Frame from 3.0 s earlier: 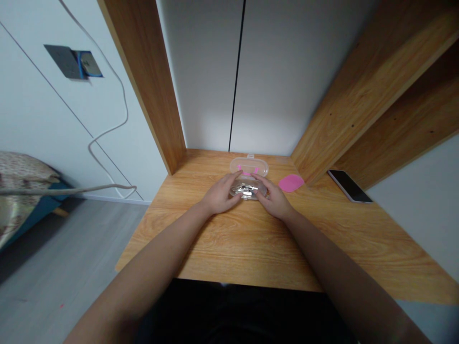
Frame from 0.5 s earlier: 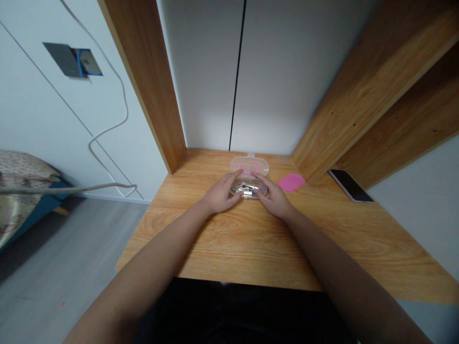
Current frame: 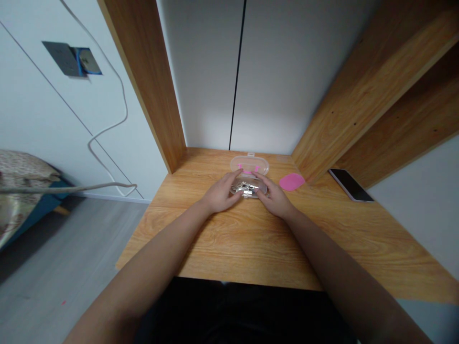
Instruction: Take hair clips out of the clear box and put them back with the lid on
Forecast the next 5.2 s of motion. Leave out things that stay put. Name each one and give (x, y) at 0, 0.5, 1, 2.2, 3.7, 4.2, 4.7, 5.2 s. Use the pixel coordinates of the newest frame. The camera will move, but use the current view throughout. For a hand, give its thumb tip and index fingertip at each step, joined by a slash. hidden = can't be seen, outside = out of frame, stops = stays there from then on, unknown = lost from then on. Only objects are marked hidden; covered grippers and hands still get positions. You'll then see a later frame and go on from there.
left hand: (242, 193)/(244, 170) (242, 194)/(244, 170) (242, 194)/(244, 170) (242, 193)/(243, 170) (243, 198)/(238, 163) (243, 196)/(244, 167) (243, 197)/(233, 162) (242, 196)/(236, 165)
right hand: (257, 190)/(252, 172) (256, 190)/(252, 172) (256, 190)/(252, 172) (256, 190)/(252, 172) (258, 186)/(256, 173) (260, 185)/(258, 174) (264, 182)/(259, 176) (263, 183)/(264, 178)

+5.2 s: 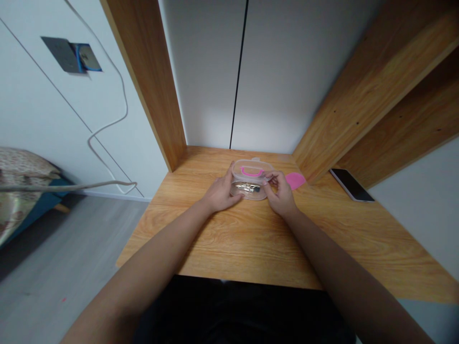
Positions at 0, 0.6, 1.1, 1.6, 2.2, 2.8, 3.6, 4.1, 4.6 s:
left hand: (243, 195)/(237, 164) (241, 193)/(240, 178) (246, 200)/(242, 175) stops

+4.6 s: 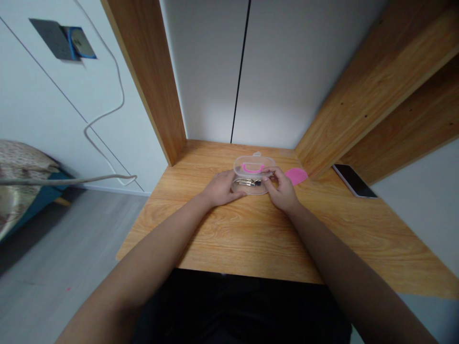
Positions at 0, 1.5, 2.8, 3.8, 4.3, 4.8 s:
bunch of gold and black hair clips: (248, 183) (249, 190) (252, 197) stops
left hand: (246, 195)/(244, 169) (242, 189)/(245, 166) (238, 181)/(243, 159) (244, 183)/(247, 160) (249, 192)/(252, 167) (250, 194)/(252, 169)
right hand: (264, 178)/(263, 173) (264, 178)/(263, 178) (268, 177)/(265, 171) (269, 177)/(275, 165) (269, 175)/(279, 159) (269, 176)/(279, 160)

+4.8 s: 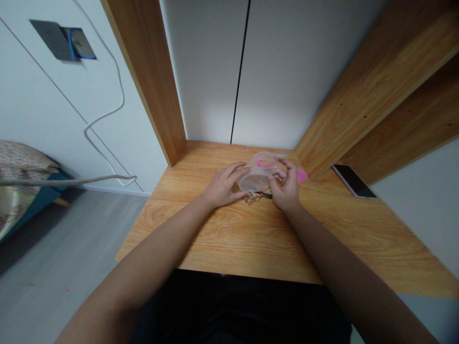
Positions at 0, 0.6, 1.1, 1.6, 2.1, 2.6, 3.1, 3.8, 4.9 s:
left hand: (250, 195)/(252, 170) (250, 196)/(250, 171) (250, 197)/(250, 172) (250, 196)/(250, 172) (249, 196)/(250, 172) (249, 195)/(249, 172) (248, 192)/(246, 170) (248, 191)/(242, 165) (247, 190)/(245, 169)
right hand: (269, 177)/(278, 160) (267, 177)/(275, 162) (266, 178)/(274, 162) (266, 178)/(274, 162) (266, 178)/(274, 162) (266, 178)/(274, 162) (264, 178)/(270, 164) (262, 180)/(265, 165) (261, 182)/(263, 164)

